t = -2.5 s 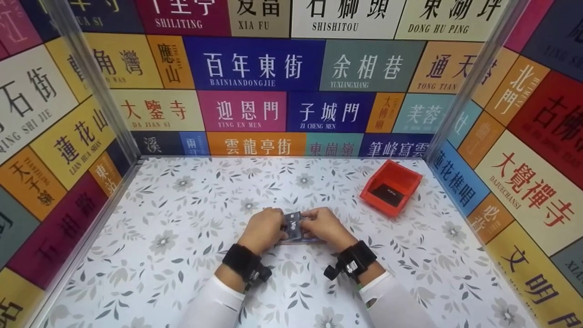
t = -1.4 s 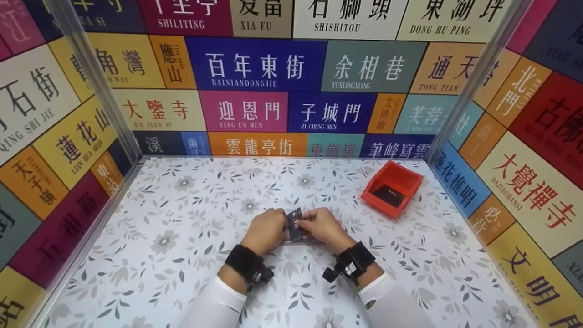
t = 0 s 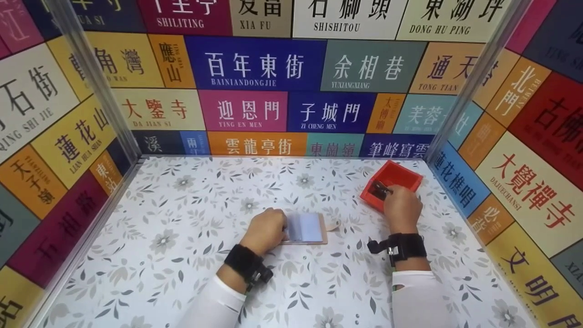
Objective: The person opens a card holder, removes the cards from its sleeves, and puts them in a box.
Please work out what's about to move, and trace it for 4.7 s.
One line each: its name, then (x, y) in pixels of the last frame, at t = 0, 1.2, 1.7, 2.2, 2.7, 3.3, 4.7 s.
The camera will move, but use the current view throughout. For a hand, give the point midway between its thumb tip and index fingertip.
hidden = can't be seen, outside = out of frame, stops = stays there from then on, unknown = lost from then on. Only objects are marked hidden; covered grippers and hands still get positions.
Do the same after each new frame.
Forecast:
right hand: (395, 187) (386, 197) (367, 180) (319, 209) (317, 223) (317, 223) (302, 225)

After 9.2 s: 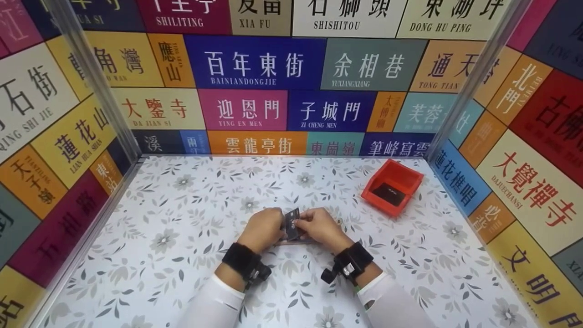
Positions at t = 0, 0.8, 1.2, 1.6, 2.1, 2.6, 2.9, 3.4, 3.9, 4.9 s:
black VIP card: (292, 224) (323, 204) (357, 189) (379, 186) (380, 190) (382, 191) (383, 190) (385, 190) (387, 191) (390, 194)
right hand: (299, 218) (335, 197) (369, 183) (390, 181) (396, 187) (392, 197) (390, 198) (386, 199) (371, 188) (315, 219)

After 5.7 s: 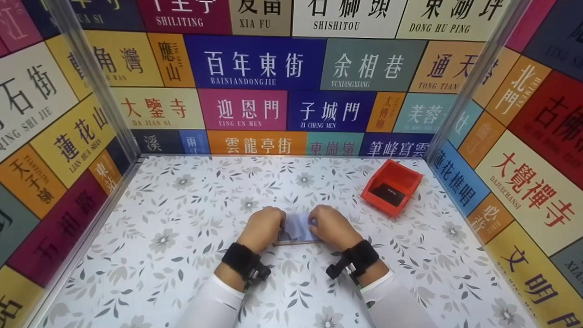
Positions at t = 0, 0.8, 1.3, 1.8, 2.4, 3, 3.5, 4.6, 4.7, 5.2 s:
right hand: (315, 220) (299, 225) (312, 211) (322, 210) (312, 217) (305, 222) (305, 217) (307, 216) (308, 216) (304, 219)

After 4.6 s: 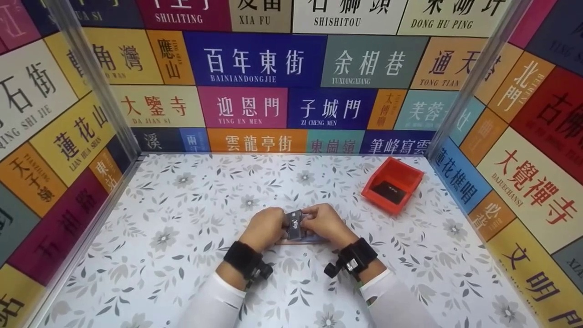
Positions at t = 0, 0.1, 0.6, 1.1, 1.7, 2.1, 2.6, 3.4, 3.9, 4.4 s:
black VIP card: (294, 224) (295, 224) (295, 224) (314, 213) (368, 183) (380, 187) (382, 188) (386, 188) (387, 186) hidden
right hand: (308, 214) (308, 214) (305, 217) (325, 205) (379, 179) (393, 182) (388, 193) (384, 198) (379, 192) (380, 187)

